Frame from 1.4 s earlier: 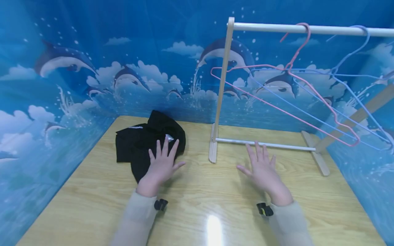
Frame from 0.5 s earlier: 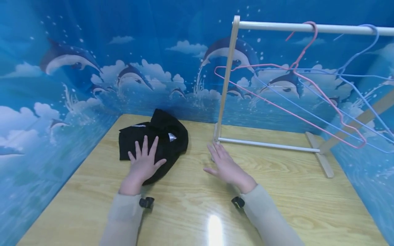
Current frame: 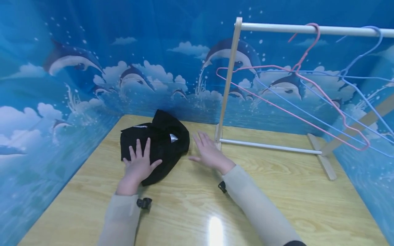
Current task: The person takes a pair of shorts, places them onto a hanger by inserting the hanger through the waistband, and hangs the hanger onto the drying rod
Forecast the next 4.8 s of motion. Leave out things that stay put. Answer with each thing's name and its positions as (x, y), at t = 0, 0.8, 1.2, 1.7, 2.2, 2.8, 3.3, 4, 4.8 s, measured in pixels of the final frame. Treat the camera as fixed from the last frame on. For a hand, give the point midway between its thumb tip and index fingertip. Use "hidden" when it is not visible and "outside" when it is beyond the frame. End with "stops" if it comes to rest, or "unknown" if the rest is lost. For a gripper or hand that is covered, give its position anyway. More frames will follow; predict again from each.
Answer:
black shorts: (156, 142) (156, 142) (155, 143) (154, 143) (154, 143) (155, 144) (159, 146) (162, 149) (163, 149)
left hand: (154, 150) (147, 154) (148, 159) (147, 161) (149, 160) (149, 161) (149, 163) (148, 167) (149, 166)

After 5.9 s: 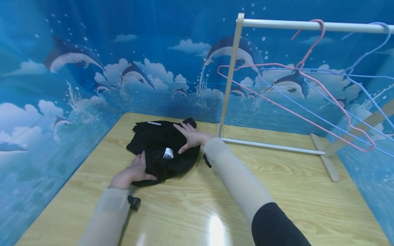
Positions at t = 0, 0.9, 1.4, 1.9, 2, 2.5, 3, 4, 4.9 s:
black shorts: (164, 148) (164, 149) (163, 149) (163, 149) (163, 149) (163, 149) (163, 150) (166, 148) (173, 147)
left hand: (149, 166) (148, 166) (149, 166) (149, 166) (149, 167) (150, 166) (148, 164) (149, 160) (152, 149)
right hand: (175, 138) (172, 142) (172, 144) (172, 149) (172, 150) (173, 150) (175, 148) (178, 144) (184, 137)

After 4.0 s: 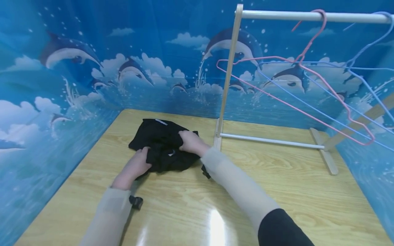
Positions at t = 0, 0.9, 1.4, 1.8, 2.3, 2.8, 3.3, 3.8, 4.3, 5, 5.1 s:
black shorts: (165, 145) (172, 143) (178, 143) (185, 143) (204, 152) (225, 167) (234, 181) (234, 182) (233, 184) stops
left hand: (148, 156) (151, 146) (155, 146) (159, 145) (177, 153) (196, 164) (207, 179) (207, 180) (206, 180) (207, 184) (207, 187)
right hand: (177, 140) (183, 133) (189, 134) (197, 135) (218, 145) (240, 160) (251, 177) stops

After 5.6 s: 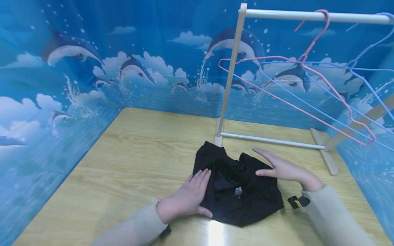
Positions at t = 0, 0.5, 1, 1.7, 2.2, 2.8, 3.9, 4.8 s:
black shorts: (236, 187) (236, 189) (237, 189) (243, 184) (243, 184) (240, 180) (239, 172) (237, 184)
left hand: (211, 193) (208, 186) (208, 185) (211, 179) (215, 179) (209, 167) (197, 151) (208, 160)
right hand: (254, 161) (249, 165) (257, 163) (278, 154) (279, 151) (282, 150) (289, 150) (278, 155)

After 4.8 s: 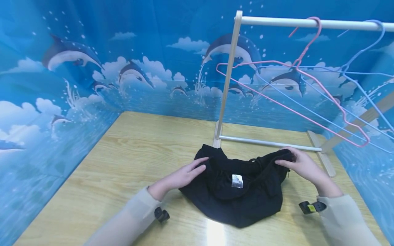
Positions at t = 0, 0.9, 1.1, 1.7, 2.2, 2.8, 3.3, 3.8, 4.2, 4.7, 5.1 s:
left hand: (207, 162) (205, 165) (202, 160) (192, 147) (192, 149) (195, 152) stops
right hand: (275, 157) (272, 156) (272, 156) (280, 158) (280, 160) (277, 157) (284, 148) (325, 139) (336, 132) (339, 123) (336, 123)

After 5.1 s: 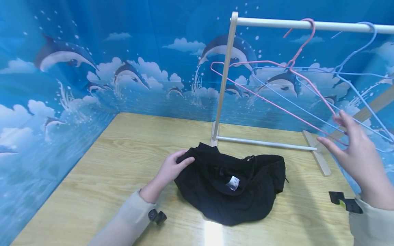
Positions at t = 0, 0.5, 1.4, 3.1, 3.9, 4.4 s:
pink wire hanger: (286, 90) (283, 89) (276, 89) (276, 88) (277, 89) (279, 86)
right hand: (331, 123) (324, 125) (305, 132) (300, 140) (306, 137) (309, 137)

